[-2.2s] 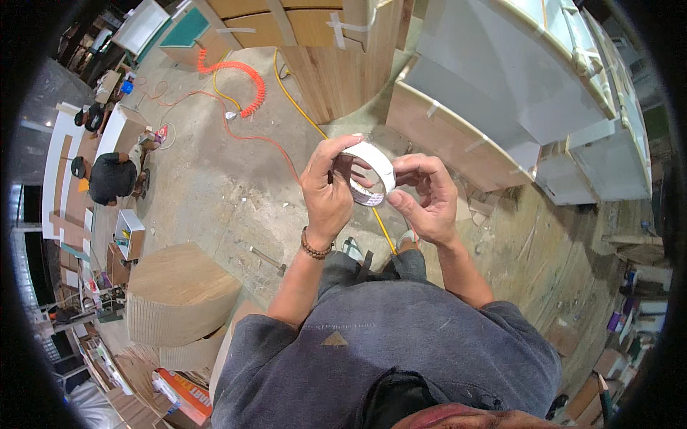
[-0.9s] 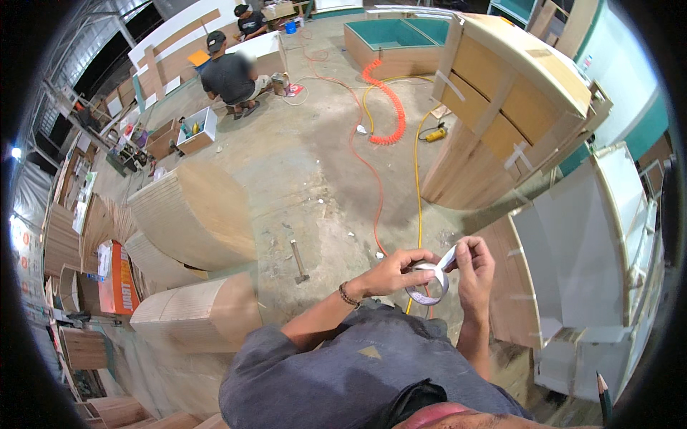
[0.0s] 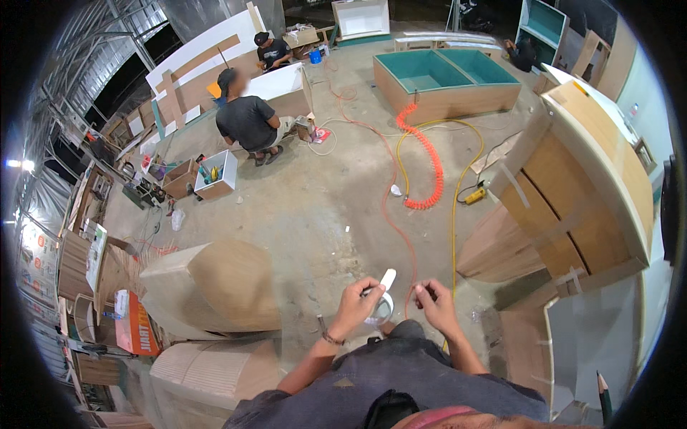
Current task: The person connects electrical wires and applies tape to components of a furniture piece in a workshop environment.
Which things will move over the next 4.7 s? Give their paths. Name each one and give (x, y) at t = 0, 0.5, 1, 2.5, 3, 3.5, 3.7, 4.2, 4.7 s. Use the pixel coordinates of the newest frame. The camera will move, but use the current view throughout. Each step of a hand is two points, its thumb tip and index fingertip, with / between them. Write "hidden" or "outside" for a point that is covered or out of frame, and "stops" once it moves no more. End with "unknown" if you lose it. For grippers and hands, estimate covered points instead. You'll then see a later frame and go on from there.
white tape roll: (378, 307) (339, 181) (328, 103) (326, 58) (335, 56) (340, 57) (341, 57) (363, 62) (372, 80)
left hand: (381, 289)/(380, 291) (341, 170)/(341, 172) (332, 98)/(333, 99) (328, 55)/(328, 58) (337, 57)/(339, 56) (342, 58)/(344, 61) (344, 59)/(345, 61) (368, 65)/(368, 67) (376, 83)/(375, 85)
right hand: (419, 286)/(416, 290) (364, 164)/(370, 172) (340, 100)/(343, 100) (342, 57)/(344, 61) (339, 52)/(342, 56) (342, 54)/(345, 54) (344, 54)/(347, 55) (366, 57)/(368, 59) (373, 78)/(373, 82)

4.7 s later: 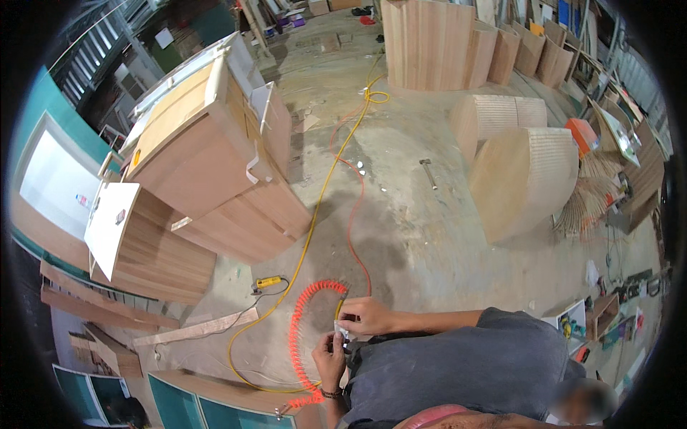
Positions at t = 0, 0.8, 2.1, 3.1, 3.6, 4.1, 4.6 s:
white tape roll: (341, 336) (368, 317) (389, 151) (343, 62) (336, 56) (328, 92) (336, 141)
left hand: (337, 335)/(340, 337) (367, 307)/(369, 309) (386, 152)/(382, 150) (342, 63)/(337, 63) (336, 57)/(331, 58) (330, 94)/(325, 98) (337, 140)/(331, 147)
right hand: (340, 324)/(343, 320) (384, 313)/(389, 313) (388, 148)/(388, 147) (342, 64)/(343, 65) (335, 57)/(336, 59) (327, 90)/(325, 93) (334, 136)/(330, 140)

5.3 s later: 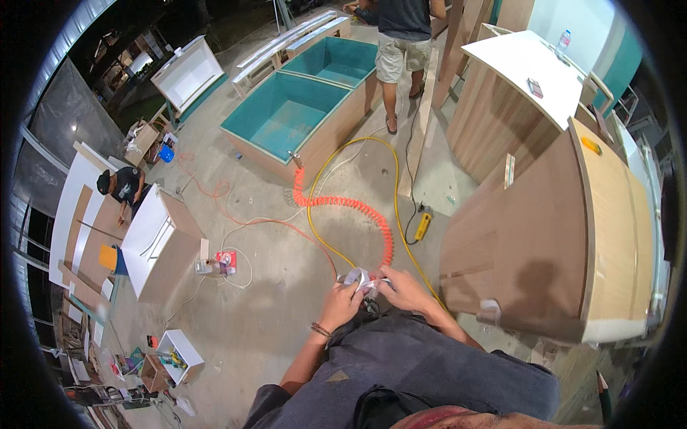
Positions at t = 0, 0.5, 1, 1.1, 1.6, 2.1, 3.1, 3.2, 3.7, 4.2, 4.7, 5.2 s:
white tape roll: (357, 282) (335, 160) (339, 95) (342, 86) (362, 46) (386, 31) (412, 4) (413, 3) (413, 1) outside stops
left hand: (363, 290)/(361, 290) (342, 170)/(339, 175) (343, 100)/(345, 101) (346, 90)/(348, 91) (365, 47)/(367, 49) (389, 31)/(388, 35) (414, 6)/(413, 9) (416, 4)/(414, 7) (416, 2)/(415, 5) outside stops
right hand: (377, 283)/(378, 280) (348, 159)/(351, 161) (349, 90)/(350, 91) (353, 82)/(354, 83) (370, 44)/(372, 46) (393, 30)/(394, 32) (417, 3)/(418, 4) (419, 2)/(420, 3) outside outside outside outside

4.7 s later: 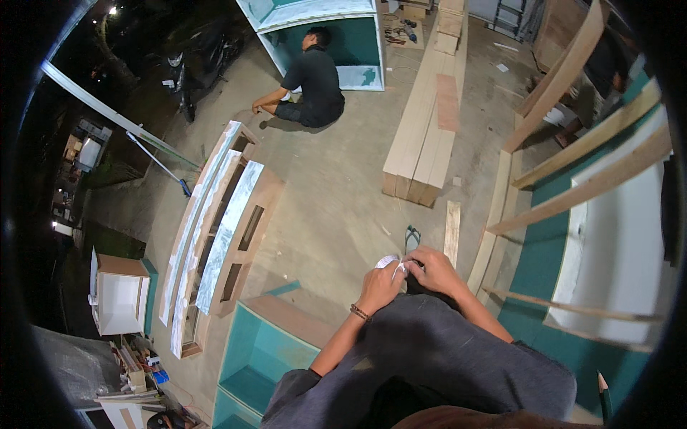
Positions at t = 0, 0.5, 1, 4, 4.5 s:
white tape roll: (391, 267) (409, 177) (374, 152) (308, 62) (286, 58)
left hand: (402, 269)/(398, 267) (420, 187)/(414, 188) (386, 161)/(383, 162) unknown
right hand: (410, 265)/(408, 261) (430, 180)/(428, 179) (389, 150)/(389, 148) (309, 58)/(318, 62) (288, 52)/(294, 54)

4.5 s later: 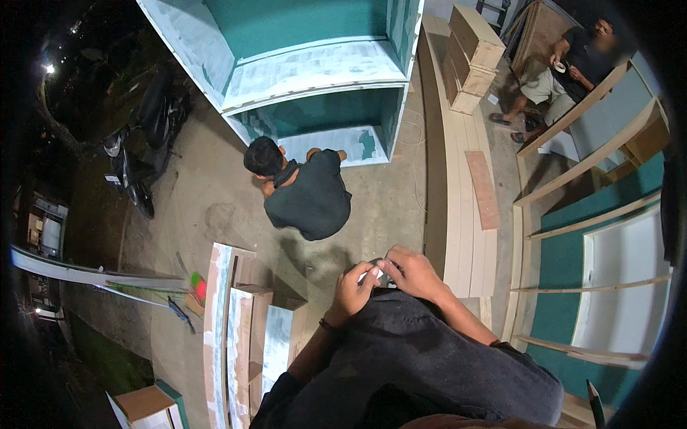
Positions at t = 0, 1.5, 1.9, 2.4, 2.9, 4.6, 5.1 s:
white tape roll: (375, 271) hidden (315, 317) hidden hidden outside outside
cream masking tape roll: (559, 68) (557, 125) (553, 149) (488, 158) outside hidden hidden
left hand: (376, 270)/(375, 272) (317, 315)/(311, 321) (325, 319)/(317, 322) (334, 330)/(327, 324) outside outside unknown
right hand: (383, 266)/(391, 264) (563, 134)/(555, 133) (556, 146)/(550, 147) (483, 157)/(476, 148) outside outside outside

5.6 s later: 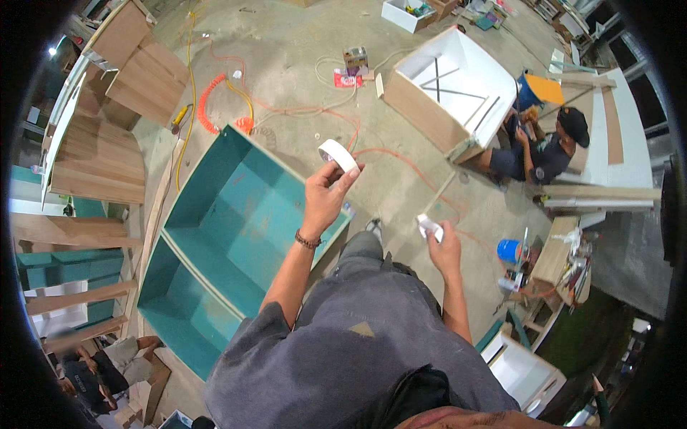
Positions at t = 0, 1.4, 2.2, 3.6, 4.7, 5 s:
cream masking tape roll: (338, 160) outside outside outside outside outside
left hand: (354, 173)/(352, 162) outside outside outside outside outside
right hand: (430, 230)/(438, 227) outside outside outside outside outside

